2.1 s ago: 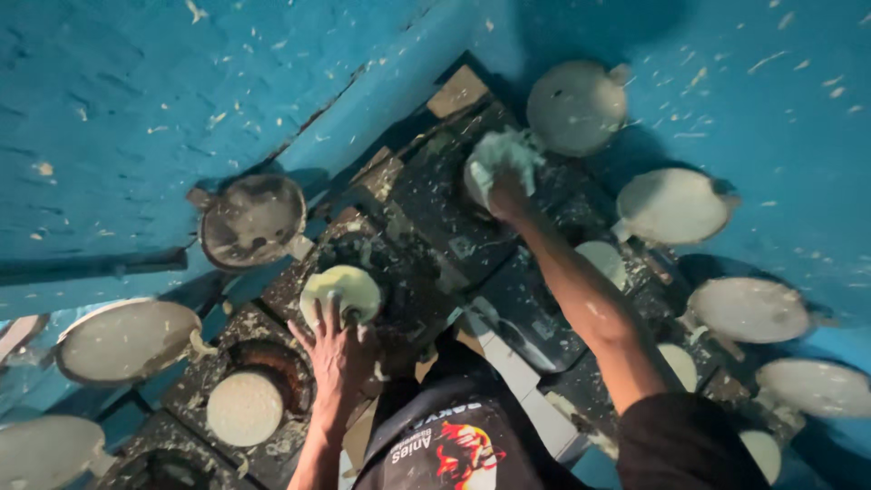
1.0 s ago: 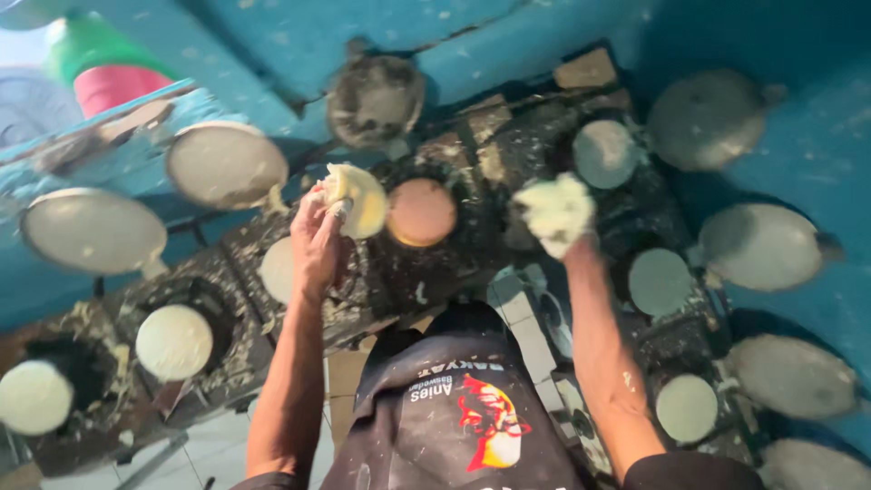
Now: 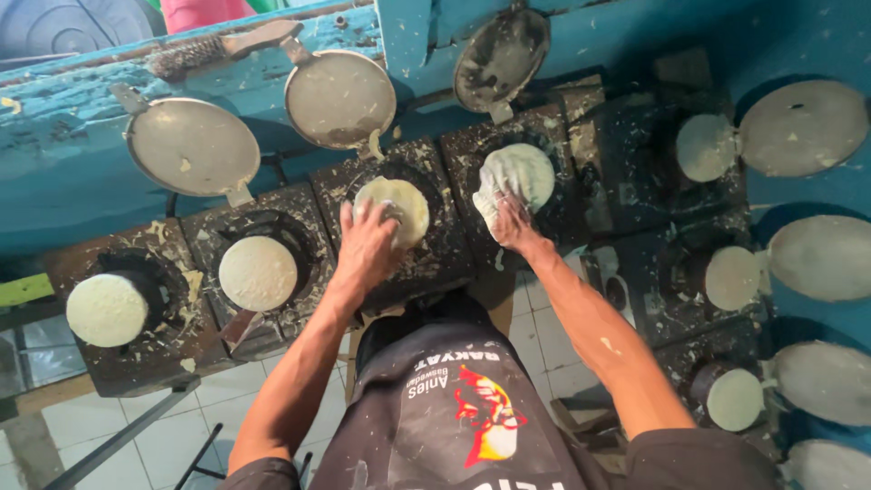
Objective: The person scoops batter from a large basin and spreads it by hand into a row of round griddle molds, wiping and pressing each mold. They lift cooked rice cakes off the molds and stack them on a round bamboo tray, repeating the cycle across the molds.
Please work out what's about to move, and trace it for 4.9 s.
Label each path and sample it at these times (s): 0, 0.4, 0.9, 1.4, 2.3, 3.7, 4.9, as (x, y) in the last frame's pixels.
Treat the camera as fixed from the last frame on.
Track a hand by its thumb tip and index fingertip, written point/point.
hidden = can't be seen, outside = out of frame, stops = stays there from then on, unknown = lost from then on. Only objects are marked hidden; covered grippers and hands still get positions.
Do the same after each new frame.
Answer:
lump of sticky white dough: (512, 180) (518, 172) (561, 164) (530, 198) (399, 197) (425, 190) (274, 255)
stack of thin round rice cakes: (392, 212) (389, 213) (381, 215) (344, 167) (269, 263) (263, 266) (72, 291)
left hand: (399, 255)/(395, 225) (404, 261)/(395, 220) (381, 268)/(382, 234) (324, 199)/(321, 177) (269, 320)/(276, 291) (262, 324)/(263, 284) (102, 323)/(87, 302)
right hand: (487, 199)/(491, 183) (496, 178)/(502, 161) (603, 137)/(576, 135) (532, 168)/(510, 168) (379, 214)/(384, 179) (410, 179)/(411, 156) (264, 273)/(255, 255)

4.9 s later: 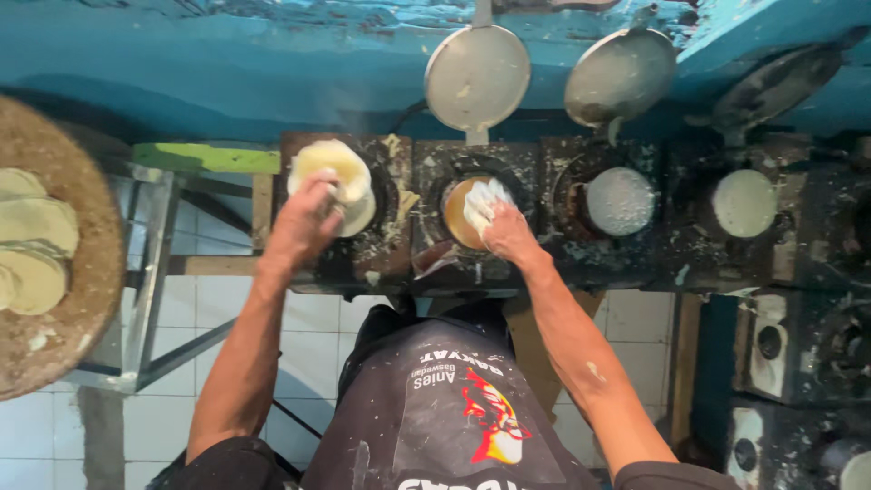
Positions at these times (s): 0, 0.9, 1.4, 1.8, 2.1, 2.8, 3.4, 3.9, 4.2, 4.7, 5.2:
lump of sticky white dough: (485, 204) (503, 212) (486, 201) (552, 167) (561, 198) (512, 275) (367, 257) (369, 273) (307, 294) (406, 268) (449, 332)
stack of thin round rice cakes: (329, 174) (336, 193) (331, 192) (333, 197) (332, 198) (241, 200) outside outside outside stops
left hand: (339, 214)/(338, 189) (371, 213)/(354, 206) (364, 210)/(340, 196) (364, 242)/(344, 209) (336, 248)/(338, 225) (210, 218)/(217, 207) outside outside outside (313, 210)/(310, 177) (410, 210)/(423, 168)
right hand: (470, 217)/(464, 199) (477, 210)/(475, 192) (472, 196)/(485, 179) (553, 150)/(545, 146) (565, 182)/(537, 173) (533, 239)/(493, 234) (380, 220)/(348, 213) (378, 238)/(356, 230) (314, 290)/(313, 259) (417, 253)/(405, 234) (465, 320)/(440, 297)

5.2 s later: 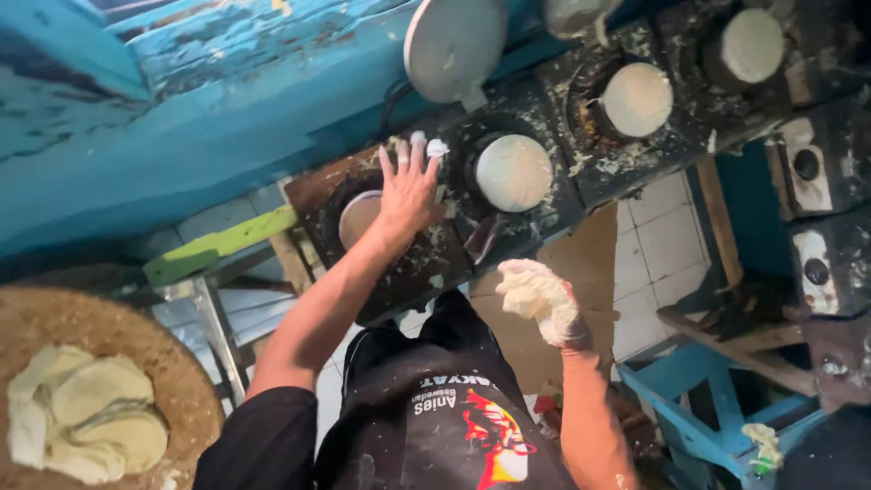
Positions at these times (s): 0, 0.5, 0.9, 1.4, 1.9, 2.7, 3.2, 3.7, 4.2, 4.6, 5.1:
lump of sticky white dough: (539, 297) (525, 295) (374, 201) (374, 228) (386, 215) (494, 174) (687, 443) outside outside outside outside
left hand: (433, 199)/(429, 153) (329, 135)/(300, 103) (355, 305)/(358, 281) (351, 277)/(356, 254) (328, 271)/(347, 254) (364, 298)/(365, 308) (496, 322)/(500, 300) (561, 314)/(564, 301) (660, 330)/(664, 324) (747, 387)/(742, 380) outside
right hand: (552, 280)/(512, 269) (544, 275)/(500, 268) (372, 234)/(360, 210) (369, 254)/(362, 232) (364, 226)/(367, 204) (507, 196)/(477, 197) (719, 428)/(687, 412) outside/(707, 481) outside outside outside

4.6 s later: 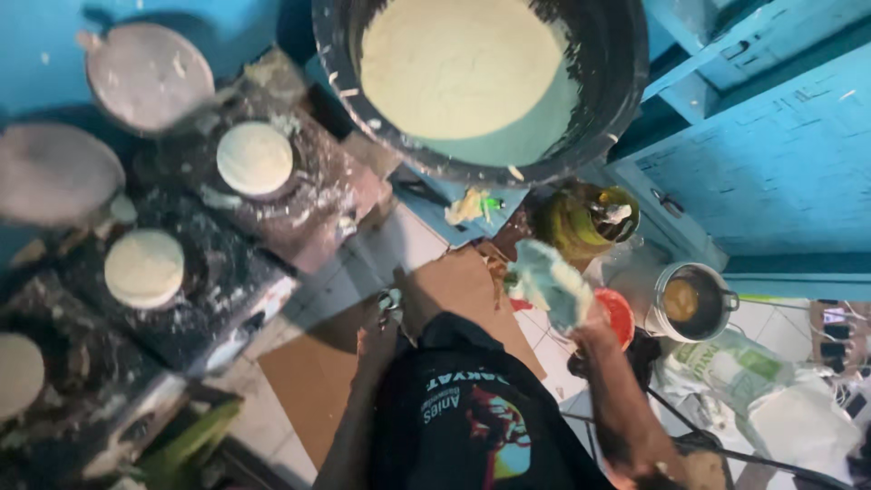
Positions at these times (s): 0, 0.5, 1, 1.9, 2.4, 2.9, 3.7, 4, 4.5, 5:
lump of sticky white dough: (548, 283) (571, 31) (467, 144) outside outside (554, 78) (551, 101) (553, 95) (478, 85) (253, 149)
stack of thin round rice cakes: (255, 158) (255, 158) (255, 158) (255, 158) (255, 158) (255, 158) (255, 158) (254, 158) (149, 227) (134, 268)
left hand: (396, 315)/(391, 305) (412, 123)/(423, 101) (439, 113)/(435, 97) (444, 108)/(444, 92) (438, 107)/(442, 89) (285, 125)/(263, 123) (218, 114)/(197, 95) (233, 150)/(203, 130) (119, 245)/(68, 231) (114, 295)/(59, 281)
right hand: (570, 270)/(535, 255) (554, 39)/(572, 6) (459, 141)/(461, 150) (594, 12)/(565, 2) outside (594, 45)/(555, 52) (573, 77)/(551, 84) (579, 61)/(541, 60) (500, 57)/(464, 61) (249, 177)/(239, 164)

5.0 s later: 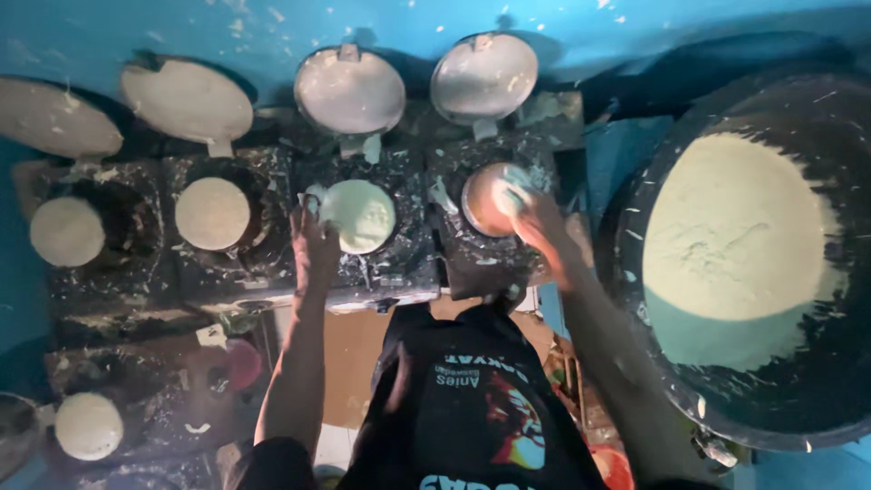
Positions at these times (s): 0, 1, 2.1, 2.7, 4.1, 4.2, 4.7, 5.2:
lump of sticky white dough: (512, 193) (520, 191) (556, 232) (367, 202) (369, 206) (361, 220) (426, 188) (435, 196)
stack of thin round rice cakes: (358, 215) (357, 212) (352, 214) (185, 207) (185, 210) (190, 210) (199, 209) (186, 209)
left hand: (329, 220)/(306, 186) (401, 233)/(369, 213) (370, 218)/(354, 199) (223, 222)/(222, 195) (244, 239)/(224, 212) (247, 225)/(224, 224) (220, 265)/(222, 224) (215, 245)/(214, 221)
right hand: (490, 213)/(490, 192) (495, 200)/(508, 172) (566, 202)/(532, 204) (332, 224)/(349, 218) (356, 218)/(363, 215) (350, 218)/(354, 216) (402, 190)/(402, 191) (435, 165)/(412, 168)

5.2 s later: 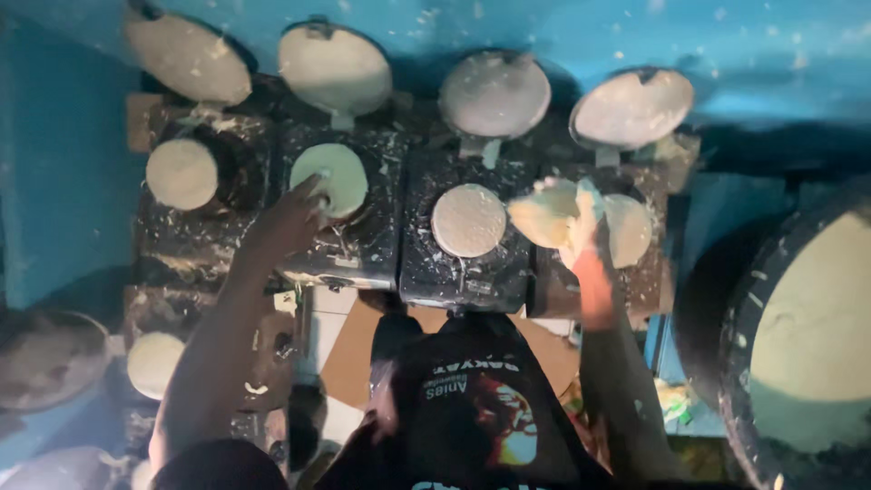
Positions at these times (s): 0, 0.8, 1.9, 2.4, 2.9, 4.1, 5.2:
lump of sticky white dough: (555, 215) (358, 182) (333, 207) (372, 165) (404, 159) (374, 245) (389, 249)
stack of thin round rice cakes: (329, 181) (24, 328) (141, 366) (126, 358) stops
left hand: (326, 217)/(330, 193) (119, 349)/(90, 335) (199, 383)/(169, 364) (204, 243)/(172, 218) (184, 178)/(145, 144) (210, 212)/(192, 180) (115, 139)/(134, 143)
right hand: (565, 186)/(537, 182) (343, 182)/(353, 164) (326, 204)/(329, 194) (349, 162)/(354, 147) (398, 132)/(387, 132) (377, 232)/(358, 231) (403, 218)/(370, 219)

